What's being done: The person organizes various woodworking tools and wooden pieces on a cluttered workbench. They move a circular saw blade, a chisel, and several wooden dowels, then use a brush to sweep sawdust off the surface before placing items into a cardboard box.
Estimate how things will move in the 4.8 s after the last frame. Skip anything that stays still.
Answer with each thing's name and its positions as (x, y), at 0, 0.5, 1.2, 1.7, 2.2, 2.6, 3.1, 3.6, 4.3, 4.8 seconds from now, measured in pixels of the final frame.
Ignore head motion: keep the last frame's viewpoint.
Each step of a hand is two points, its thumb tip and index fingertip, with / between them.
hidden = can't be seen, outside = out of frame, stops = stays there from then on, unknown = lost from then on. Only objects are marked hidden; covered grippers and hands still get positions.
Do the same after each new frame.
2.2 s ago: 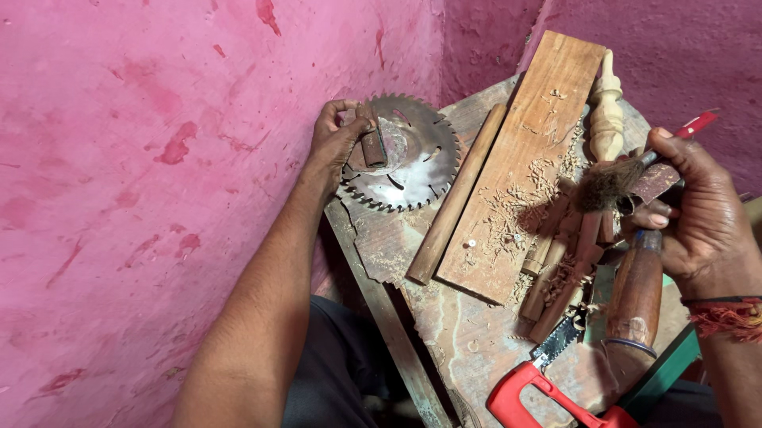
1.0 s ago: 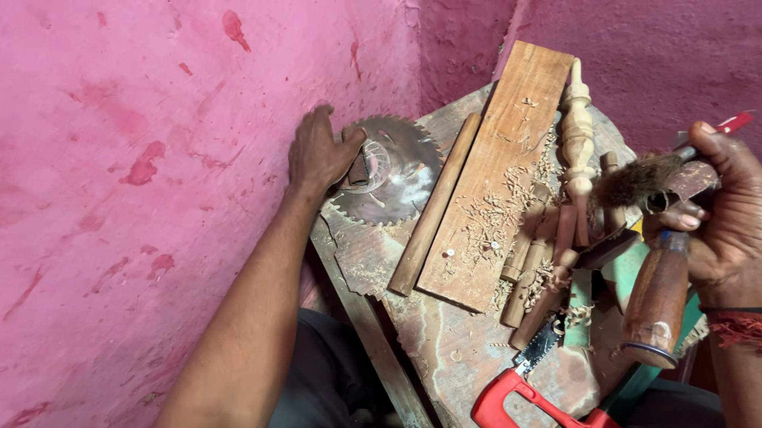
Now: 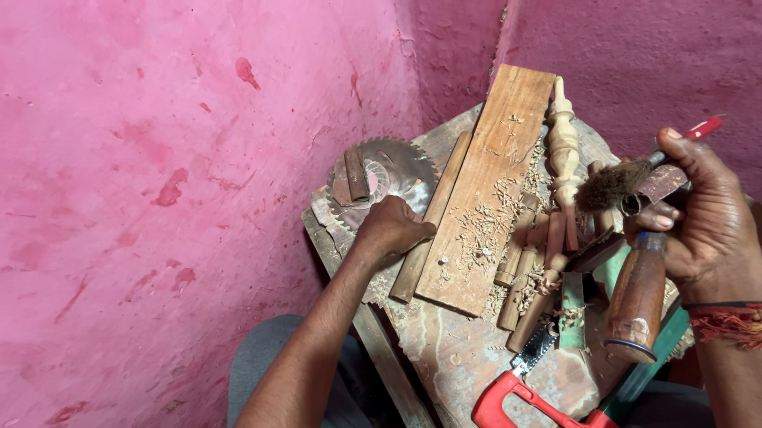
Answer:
bunch of chisel, brush, red pencil and sandpaper roll: (649, 216) (653, 219) (684, 212) (710, 208) (700, 211) (702, 208) (694, 208) (680, 217) (677, 206) (698, 206)
long brown wooden stick: (431, 216) (430, 218) (391, 190) (414, 185) stops
knob-ended wooden dowel: (519, 289) (519, 289) (519, 289) (519, 289) (519, 289) (527, 267) (502, 253) (489, 205) (465, 122) (535, 96)
pale knob-ended wooden dowel: (536, 307) (536, 307) (536, 307) (536, 307) (536, 307) (530, 302) (526, 255) (517, 208) (479, 125) (548, 106)
left hand: (430, 233)/(409, 236) (436, 233)/(410, 233) (402, 204)/(348, 140) (536, 315)/(504, 293) (531, 328)/(512, 284) (526, 318)/(509, 255) (522, 269)/(515, 281) (516, 228)/(506, 226) (471, 140)/(460, 134) (532, 114)/(521, 118)
right hand: (668, 136)/(677, 157) (671, 136)/(674, 157) (716, 129)/(723, 152) (754, 125)/(760, 153) (743, 127)/(751, 153) (742, 129)/(750, 152) (734, 130)/(744, 150) (718, 123)/(713, 140) (720, 109)/(707, 123) (761, 114)/(739, 130)

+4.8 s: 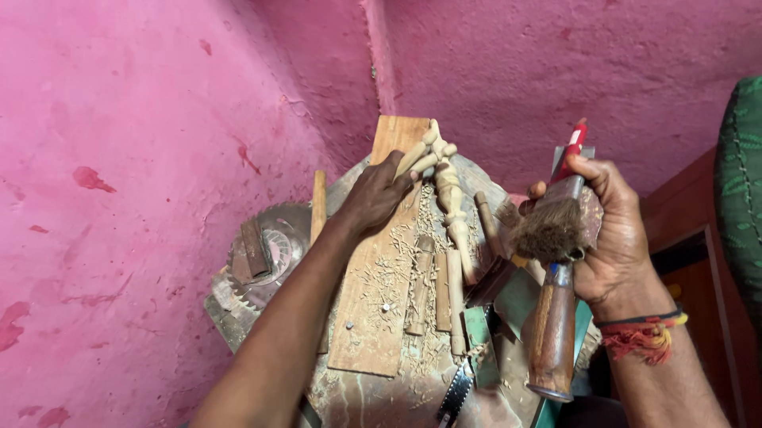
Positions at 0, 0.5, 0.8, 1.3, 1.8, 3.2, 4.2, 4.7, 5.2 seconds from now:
bunch of chisel, brush, red pencil and sandpaper roll: (560, 244) (566, 248) (567, 247) (569, 245) (566, 245) (591, 239) stops
knob-ended wooden dowel: (411, 158) (385, 184) (399, 175) (404, 164) (404, 164) (398, 170) stops
pale knob-ended wooden dowel: (426, 163) (401, 190) (411, 183) (412, 174) (411, 175) (402, 181) stops
pale smooth wooden dowel: (456, 301) (456, 301) (456, 301) (456, 301) (456, 301) (449, 307) (401, 195) stops
thick dowel with dark end: (419, 285) (419, 285) (419, 285) (419, 285) (419, 285) (419, 285) (419, 285) (419, 285) (424, 303)
left hand: (416, 173)/(410, 176) (392, 200)/(391, 194) (403, 194)/(394, 186) (403, 172)/(397, 168) (404, 167)/(399, 159) (456, 263)/(441, 262) (376, 218)/(370, 206) (431, 298)/(419, 231) (418, 365)/(446, 252)
right hand: (578, 155)/(569, 171) (584, 160)/(576, 174) (586, 160)/(578, 171) (589, 157)/(581, 171) (585, 157)/(579, 169) (608, 158)/(599, 169) (608, 156)/(604, 172) (607, 155)/(603, 170) (604, 160)/(602, 171)

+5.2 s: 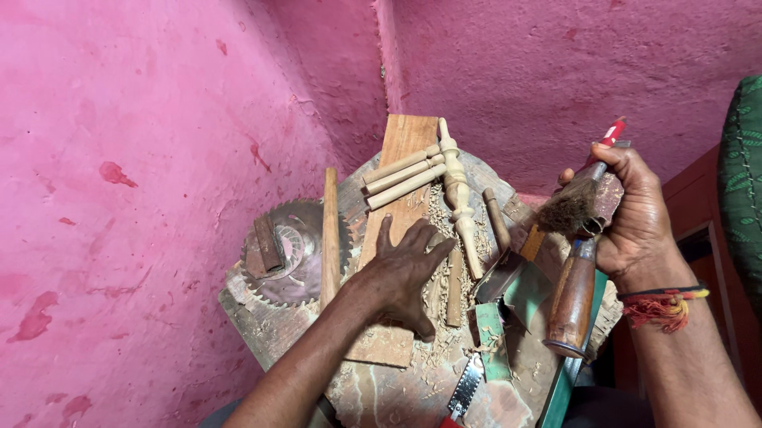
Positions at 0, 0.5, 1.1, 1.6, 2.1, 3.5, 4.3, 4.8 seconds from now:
bunch of chisel, brush, red pencil and sandpaper roll: (587, 221) (585, 221) (584, 218) (594, 217) (598, 215) (598, 216) (566, 217) (601, 209)
knob-ended wooden dowel: (399, 164) (399, 164) (399, 164) (399, 164) (399, 164) (397, 145) (405, 162) (396, 165)
thick dowel with dark end: (429, 283) (438, 263) (397, 191) (410, 133) (411, 140) hidden (403, 148) (392, 152)
left hand: (422, 346)/(448, 239) (423, 246)/(462, 231) (411, 206)/(409, 189) (411, 138)/(411, 125) (414, 141)/(410, 132) (401, 152)/(397, 149) (402, 174)/(390, 158) (468, 229)/(438, 192)
right hand: (600, 143)/(599, 154) (598, 144)/(598, 157) (598, 142)/(596, 155) (616, 140)/(613, 156) (623, 138)/(618, 152) (626, 139)/(620, 154) (580, 143)/(571, 161) (632, 130)/(611, 147)

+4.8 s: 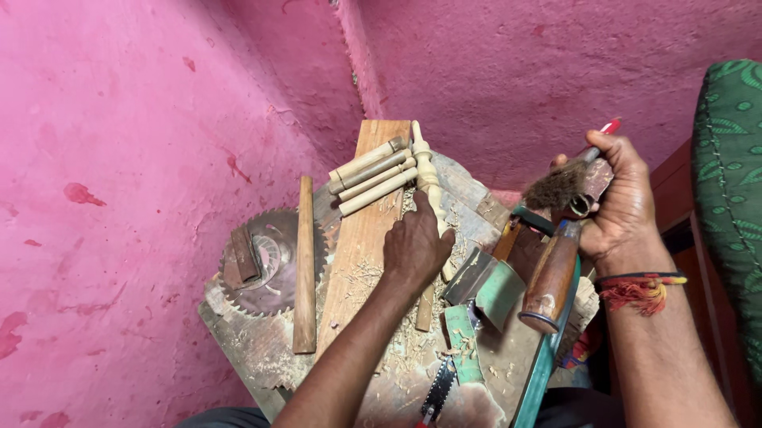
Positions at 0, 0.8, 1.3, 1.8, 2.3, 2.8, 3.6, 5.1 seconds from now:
bunch of chisel, brush, red pencil and sandpaper roll: (573, 207) (573, 205) (569, 192) (570, 197) (573, 195) (569, 197) (576, 202) (519, 226)
ornate turned wooden spindle: (431, 199) (449, 168) (263, 227) (276, 260) (287, 257) (293, 270) stops
dark folded sandpaper: (469, 277) (469, 277) (469, 277) (469, 277) (469, 277) (469, 277) (465, 263) (417, 231)
left hand: (450, 234)/(418, 199) (456, 214)/(433, 171) (282, 285)/(248, 239) (290, 308)/(271, 278) (300, 302)/(277, 275) (321, 294)/(297, 265) (460, 265)/(450, 273) (442, 243)/(418, 208)
right hand: (594, 128)/(577, 144) (590, 131)/(571, 149) (583, 131)/(569, 140) (582, 146)/(571, 155) (583, 124)/(578, 135) (590, 125)/(574, 143) (595, 128)/(587, 143) (506, 159)/(514, 162)

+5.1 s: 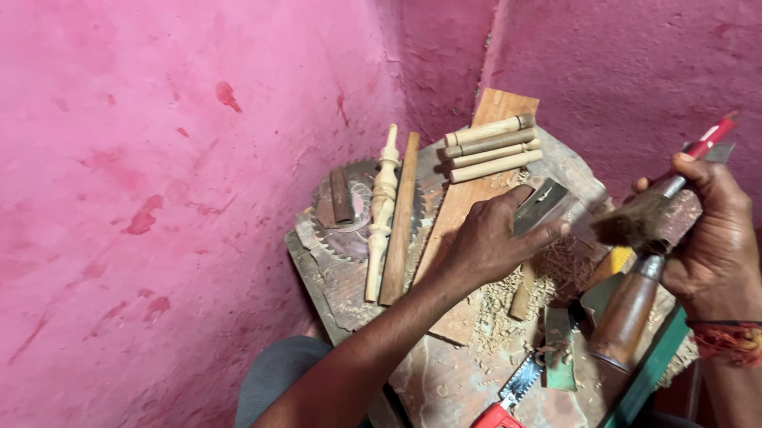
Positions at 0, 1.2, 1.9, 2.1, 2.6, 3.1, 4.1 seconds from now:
bunch of chisel, brush, red pencil and sandpaper roll: (658, 235) (754, 233) (706, 231) (691, 231) (686, 235) (675, 237) (680, 233)
dark folded sandpaper: (542, 207) (365, 194) hidden hidden hidden hidden hidden
wide green sandpaper piece: (599, 297) (608, 301) (394, 176) (357, 180) (346, 191) stops
narrow green sandpaper strip: (558, 348) (558, 348) (558, 348) (558, 348) (558, 348) (565, 346) (526, 234)
left hand: (571, 227)/(541, 183) (608, 313)/(573, 287) (391, 193)/(385, 179) (354, 188)/(339, 176) (418, 211)/(412, 218) (559, 321)/(540, 321) (522, 231)/(506, 236)
right hand: (680, 157)/(679, 165) outside (743, 154)/(731, 165) (719, 153)/(712, 166) (712, 161)/(704, 173) (695, 159)/(695, 173) (702, 155)/(702, 166)

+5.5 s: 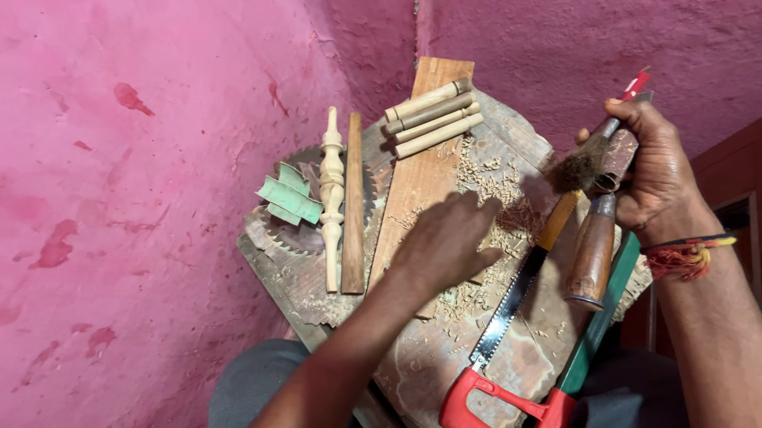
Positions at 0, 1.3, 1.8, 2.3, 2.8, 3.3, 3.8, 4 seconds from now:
bunch of chisel, brush, red pencil and sandpaper roll: (605, 178) (611, 179) (620, 177) (612, 170) (609, 177) (590, 190) (559, 199) (507, 215)
short brown wooden dowel: (480, 252) (498, 208) (437, 149) (277, 190) (296, 207) (296, 206) (282, 201) (282, 201)
left hand: (497, 250)/(488, 207) (509, 218)/(489, 214) (401, 159)/(401, 152) (242, 171)/(247, 172) (278, 175)/(265, 180) (279, 176)/(261, 174) (378, 157)/(379, 151) (509, 185)/(471, 170)
right hand: (612, 102)/(611, 113) (619, 102)/(618, 115) (629, 99)/(629, 110) (620, 101)/(615, 113) (614, 114)/(595, 129) (588, 118)/(587, 127) (543, 128)/(548, 134) (486, 152)/(483, 168)

